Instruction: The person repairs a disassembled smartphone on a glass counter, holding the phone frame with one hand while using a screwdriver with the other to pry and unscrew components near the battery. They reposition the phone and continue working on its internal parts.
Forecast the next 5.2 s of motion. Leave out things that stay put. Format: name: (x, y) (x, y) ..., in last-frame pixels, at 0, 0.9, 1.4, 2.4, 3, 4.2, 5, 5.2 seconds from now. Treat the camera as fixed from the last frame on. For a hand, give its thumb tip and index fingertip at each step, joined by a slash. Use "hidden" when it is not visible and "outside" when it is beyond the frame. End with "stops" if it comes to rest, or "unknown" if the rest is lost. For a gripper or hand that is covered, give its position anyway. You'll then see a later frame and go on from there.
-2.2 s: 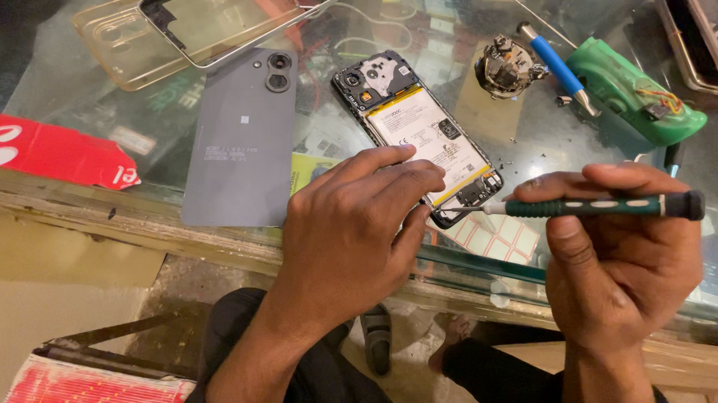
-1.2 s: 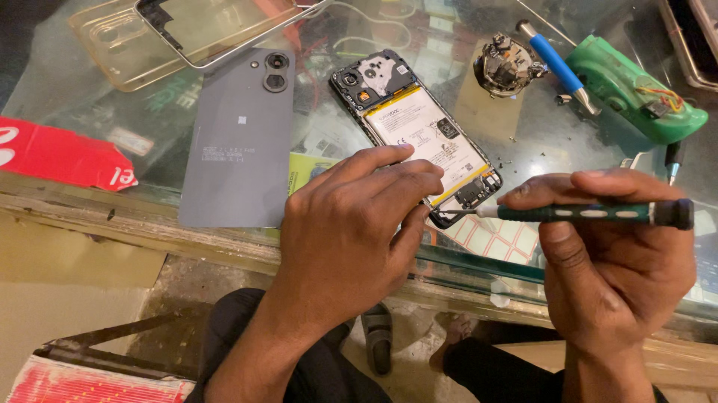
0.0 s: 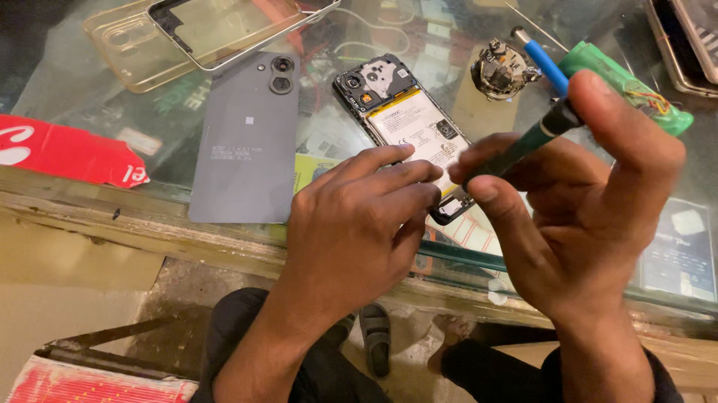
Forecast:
green precision screwdriver: (523, 148) (523, 148) (522, 149) (531, 150) (523, 153) (513, 156) (508, 159) (523, 159)
left hand: (416, 209)/(432, 191) (418, 213)/(435, 196) (421, 213)/(434, 196) (426, 211)/(437, 195) (422, 213)/(434, 196) (422, 210)/(424, 204) (420, 208)/(427, 190) (421, 208)/(428, 192)
right hand: (472, 191)/(587, 117) (466, 186)/(598, 108) (458, 193)/(602, 107) (471, 184)/(609, 121) (469, 194)/(597, 122) (456, 190)/(600, 117) (452, 211)/(569, 122) (465, 193)/(610, 108)

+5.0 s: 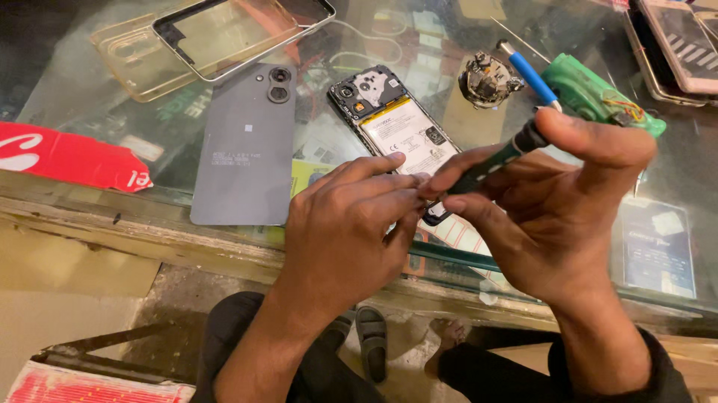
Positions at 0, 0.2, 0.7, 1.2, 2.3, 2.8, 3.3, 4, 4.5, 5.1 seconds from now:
green precision screwdriver: (494, 163) (509, 164) (493, 162) (488, 158) (513, 157) (490, 157) (483, 164) (497, 165) (629, 178) (596, 185)
left hand: (412, 211)/(419, 194) (413, 211)/(420, 195) (410, 210)/(418, 202) (409, 205)/(420, 194) (410, 211)/(420, 196) (409, 209)/(419, 194) (412, 207)/(425, 187) (410, 202)/(423, 186) (405, 206)/(413, 195) (397, 208)/(405, 201)
right hand: (443, 214)/(549, 128) (455, 196)/(586, 115) (455, 198)/(555, 120) (453, 197)/(533, 116) (448, 194)/(580, 133) (442, 198)/(549, 126) (428, 191)/(547, 125) (437, 189)/(559, 147) (582, 154)/(618, 156) (562, 175)/(559, 163)

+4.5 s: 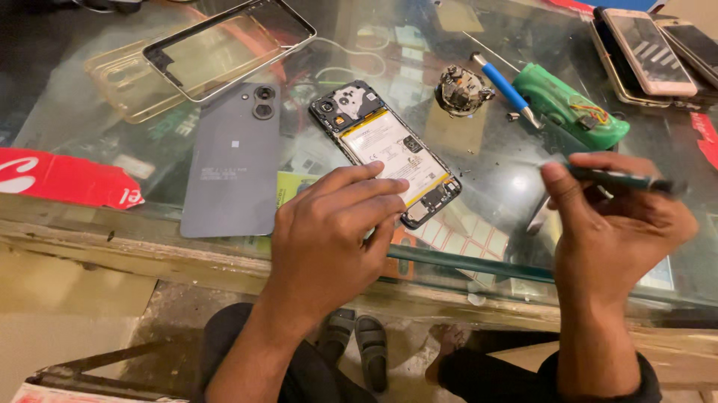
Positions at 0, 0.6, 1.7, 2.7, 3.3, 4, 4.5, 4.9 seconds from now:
green precision screwdriver: (600, 177) (573, 185) (563, 192) (531, 225) (529, 228) (526, 226) (527, 225) (519, 224)
left hand: (391, 212)/(399, 202) (384, 215)/(390, 208) (386, 216)/(393, 208) (398, 219)/(404, 206) (402, 214)/(402, 205) (402, 216)/(402, 206) (399, 216)/(402, 204) (402, 225)/(399, 204)
right hand: (556, 156)/(589, 156) (540, 176)/(537, 166) (525, 189)/(528, 175) (497, 227)/(496, 208) (495, 231)/(493, 211) (486, 227)/(489, 212) (488, 226)/(489, 209) (479, 224)/(485, 209)

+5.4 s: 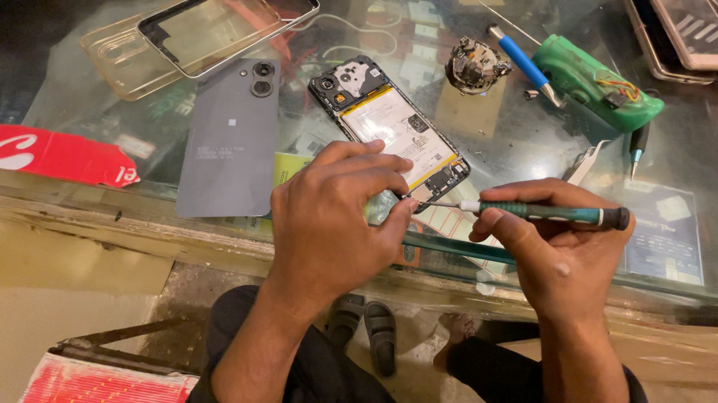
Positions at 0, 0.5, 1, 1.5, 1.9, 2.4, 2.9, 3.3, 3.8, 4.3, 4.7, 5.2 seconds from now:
green precision screwdriver: (532, 212) (522, 209) (522, 218) (527, 220) (531, 222) (529, 224) (529, 225) (527, 221) (537, 217) (576, 180) (575, 153) (551, 158)
left hand: (405, 202)/(400, 192) (404, 208)/(418, 194) (405, 186)/(401, 176) (407, 185)/(401, 176) (407, 189)/(401, 178) (409, 189)/(403, 177) (411, 189)/(406, 179) (411, 188)/(403, 179) (403, 190)/(403, 168) (390, 198)/(403, 182) (395, 200)/(407, 184) (402, 197)/(407, 186)
right hand: (492, 211)/(496, 192) (483, 211)/(485, 192) (486, 218)/(494, 195) (485, 216)/(495, 195) (489, 216)/(501, 195) (488, 219)/(500, 206) (486, 219)/(498, 205) (485, 215)/(498, 196) (500, 209)/(508, 198) (548, 175)/(554, 156) (533, 160)/(666, 103) (506, 189)/(658, 118)

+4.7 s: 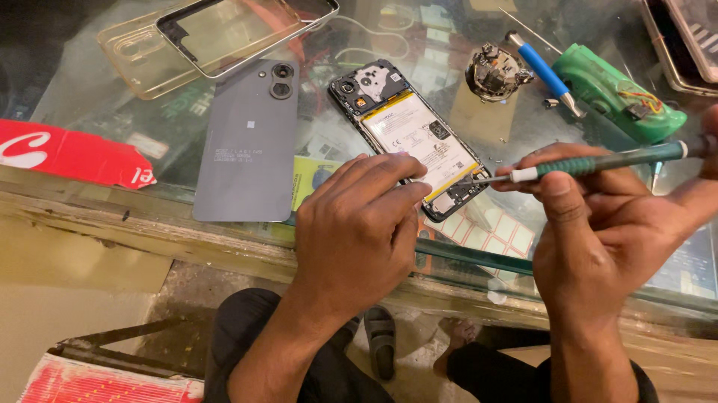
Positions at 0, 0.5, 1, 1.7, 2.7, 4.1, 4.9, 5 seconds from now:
green precision screwdriver: (595, 163) (570, 168) (558, 172) (549, 180) (480, 171) (504, 162) (516, 145) (515, 144)
left hand: (410, 207)/(422, 191) (417, 204)/(423, 193) (416, 204)/(422, 194) (422, 216)/(426, 193) (422, 215)/(422, 192) (423, 209)/(422, 188) stops
right hand: (552, 170)/(689, 116) (522, 198)/(683, 132) (510, 200)/(663, 133) (490, 205)/(646, 139) (445, 199)/(529, 117) (474, 182)/(552, 90) (470, 174)/(545, 95) (480, 176)/(534, 92)

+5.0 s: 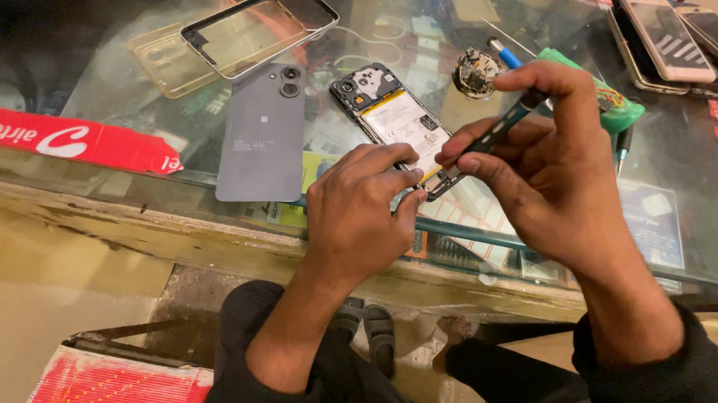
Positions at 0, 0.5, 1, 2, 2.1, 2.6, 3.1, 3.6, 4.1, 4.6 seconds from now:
green precision screwdriver: (496, 132) (489, 142) (481, 163) (594, 140) (603, 149) (601, 150) (590, 155) (589, 156) (586, 154) (552, 154)
left hand: (419, 196)/(419, 179) (419, 199)/(416, 180) (418, 199)/(417, 180) (421, 200)/(422, 191) (422, 199)/(420, 193) (427, 189)/(420, 176) (470, 48)/(467, 51) (411, 99)/(414, 92) (402, 132)/(394, 131) (441, 163)/(435, 148)
right hand: (467, 163)/(510, 87) (458, 180)/(503, 63) (462, 191)/(467, 94) (555, 164)/(647, 121) (570, 168)/(666, 121) (571, 149)/(669, 133) (564, 155)/(657, 138) (566, 151)/(657, 136) (563, 149)/(650, 126) (534, 159)/(608, 126)

